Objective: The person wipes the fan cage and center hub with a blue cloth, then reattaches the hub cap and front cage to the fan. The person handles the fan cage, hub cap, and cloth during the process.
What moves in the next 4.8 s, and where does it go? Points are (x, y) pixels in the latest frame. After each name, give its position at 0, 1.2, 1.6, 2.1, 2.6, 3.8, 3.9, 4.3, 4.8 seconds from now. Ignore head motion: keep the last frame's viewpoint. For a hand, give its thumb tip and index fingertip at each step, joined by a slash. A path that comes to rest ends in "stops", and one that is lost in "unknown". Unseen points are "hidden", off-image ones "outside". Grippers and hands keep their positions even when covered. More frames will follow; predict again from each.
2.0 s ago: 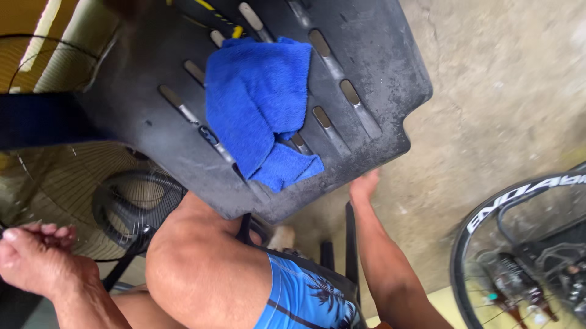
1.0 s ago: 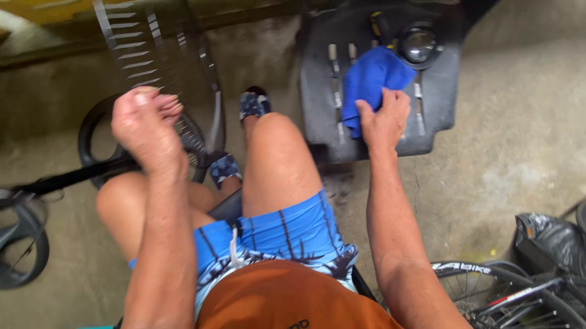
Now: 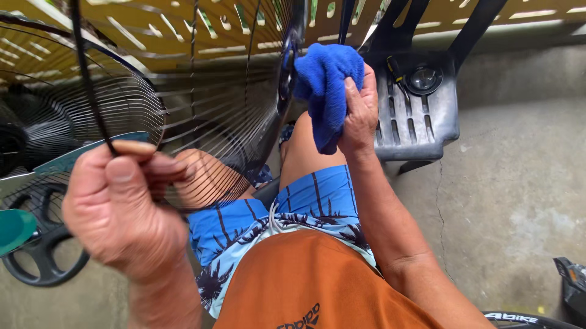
blue cloth: (328, 87) (355, 114) (336, 143) (316, 165) (323, 131) (314, 55) (314, 48) (433, 110) (274, 213)
black wire front fan cage: (238, 82) (283, 133) (287, 130) (289, 130) (288, 132) (288, 128) (290, 127) (282, 125) (288, 135)
left hand: (116, 163)/(146, 161) (132, 91)/(138, 117) (135, 82)/(144, 100) (142, 80)/(150, 95) (149, 87)/(150, 111) (144, 81)/(147, 101) (144, 79)/(149, 99) (136, 79)/(145, 96) (147, 75)/(151, 90)
right hand: (349, 77)/(347, 58) (349, 141)/(347, 129) (345, 176)/(339, 167) (313, 199)/(308, 193) (313, 164)/(303, 155) unknown

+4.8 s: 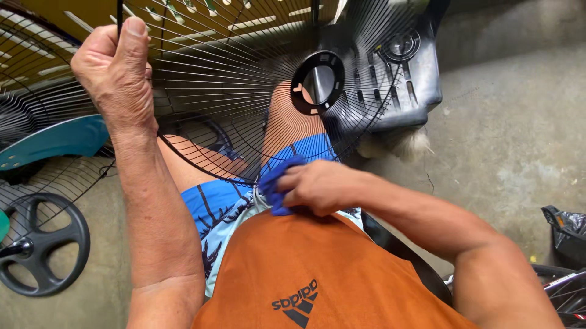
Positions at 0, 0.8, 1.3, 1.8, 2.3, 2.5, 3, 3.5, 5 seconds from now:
blue cloth: (279, 181) (400, 31) (431, 32) (428, 68) (422, 89) (396, 116) (398, 129) (286, 89) (323, 65)
black wire front fan cage: (286, 82) (288, 80) (287, 74) (244, 46) (327, 81) (304, 100) (296, 98) (291, 97) (296, 90)
left hand: (134, 20)/(140, 42) (135, 24)/(144, 47) (130, 24)/(142, 49) (138, 91)/(135, 101) (316, 178)/(304, 179) (295, 186)/(284, 185) (214, 121)/(161, 94) (205, 132)/(183, 106) (206, 124)/(187, 91)
right hand: (304, 199)/(280, 199) (386, 70)/(382, 42) (427, 29)/outside (457, 72)/(458, 38) (493, 58)/(439, 53) (411, 104)/(401, 91) (394, 119)/(404, 104) (301, 104)/(288, 84) (324, 92)/(310, 73)

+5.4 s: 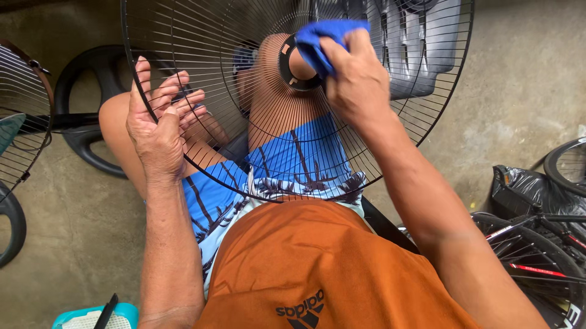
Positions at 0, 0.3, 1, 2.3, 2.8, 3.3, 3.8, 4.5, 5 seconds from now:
blue cloth: (325, 41) (309, 28) (312, 51) (311, 60) (525, 43) (383, 83) (404, 65) stops
black wire front fan cage: (298, 64) (296, 66) (292, 65) (301, 67) (278, 54) (271, 70) (263, 80) (270, 62) (270, 62)
round black hub cap with clear center: (418, 4) (418, 4) (418, 4) (418, 4) (418, 4) (418, 4) (418, 4) (471, 1) (367, 47)
left hand: (179, 104)/(145, 59) (181, 101)/(147, 57) (178, 101)/(143, 58) (182, 103)/(146, 57) (163, 100)/(127, 53) (158, 100)/(134, 60) (158, 95)/(130, 67) (263, 98)/(241, 37) (374, 31)/(375, 10)
right hand: (332, 72)/(317, 44) (308, 57)/(295, 38) (322, 72)/(304, 56) (310, 107)/(291, 87) (580, 3)/(582, 1) (398, 73)/(397, 59) (444, 18)/(447, 20) (482, 11)/(482, 15) (450, 10)/(453, 5)

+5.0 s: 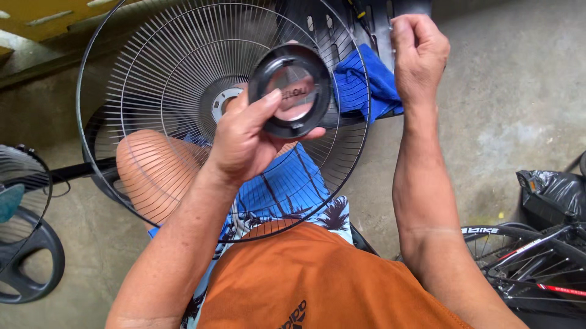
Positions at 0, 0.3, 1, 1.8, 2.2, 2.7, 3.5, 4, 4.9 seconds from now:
blue cloth: (366, 84) (366, 89) (195, 153) (179, 177) (196, 163) (183, 149) (175, 181) (149, 194) (229, 200)
round black hub cap with clear center: (290, 91) (244, 116) (180, 135) (166, 155) (176, 170) (180, 178) (177, 147) (187, 167) (165, 161)
left hand: (272, 90)/(289, 60) (178, 104)/(233, 64) (133, 152)/(180, 106) (102, 176)/(159, 123) (106, 176)/(175, 130) (107, 179)/(186, 150) (113, 161)/(175, 124) (124, 157)/(181, 124) (94, 167)/(143, 117)
right hand: (382, 41)/(387, 35) (371, 93)/(379, 78) (218, 177)/(182, 161) (200, 199)/(158, 187) (209, 177)/(184, 154) (221, 158)/(176, 147) (197, 216)/(156, 197) (182, 217)/(130, 199) (237, 198)/(214, 189)

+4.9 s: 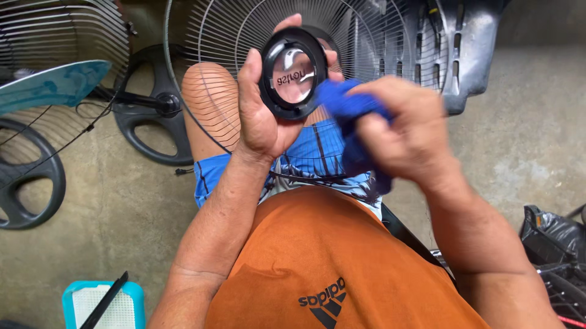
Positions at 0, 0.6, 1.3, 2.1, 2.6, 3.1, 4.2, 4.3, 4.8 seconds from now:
blue cloth: (353, 119) (363, 100) (361, 98) (312, 106) (303, 82) (314, 72) (333, 79) (319, 71) (338, 77)
round black hub cap with clear center: (293, 74) (287, 76) (276, 78) (296, 86) (301, 86) (291, 84) (289, 90) (292, 91) (299, 106)
left hand: (251, 51)/(300, 20) (241, 52)/(293, 26) (227, 56)/(280, 26) (247, 56)/(302, 33) (263, 62)/(311, 47) (254, 56)/(301, 34) (249, 65)/(302, 38) (254, 69)/(305, 43) (279, 89)/(326, 66)
right hand: (363, 116)/(350, 100) (364, 84)/(359, 72) (359, 84)/(345, 70) (327, 111)/(311, 98) (322, 99)/(303, 81) (322, 97)/(304, 73) (347, 98)/(329, 68) (337, 95)/(319, 63) (353, 94)/(329, 80)

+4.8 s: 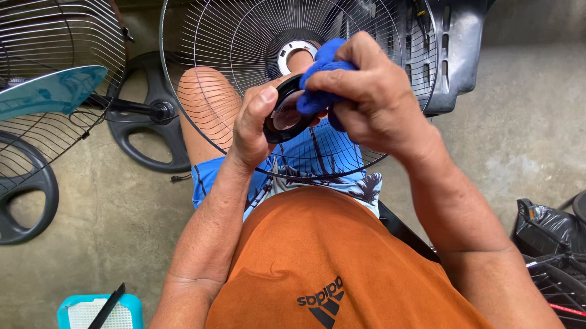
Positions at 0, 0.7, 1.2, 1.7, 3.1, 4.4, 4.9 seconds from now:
blue cloth: (325, 80) (299, 95) (297, 105) (287, 123) (366, 71) (308, 71) (302, 66)
round black hub cap with clear center: (288, 110) (285, 100) (266, 90) (269, 84) (291, 83) (280, 77) (276, 76)
left hand: (267, 93)/(313, 70) (256, 78)/(297, 59) (223, 63)/(274, 40) (220, 63)/(271, 34) (274, 87)/(284, 72) (253, 88)/(275, 67) (241, 80)/(268, 64)
right hand: (340, 97)/(317, 84) (298, 122)/(273, 95) (318, 122)/(299, 100) (303, 142)/(283, 117) (407, 38)/(384, 31) (311, 80)/(300, 58) (305, 77)/(298, 57)

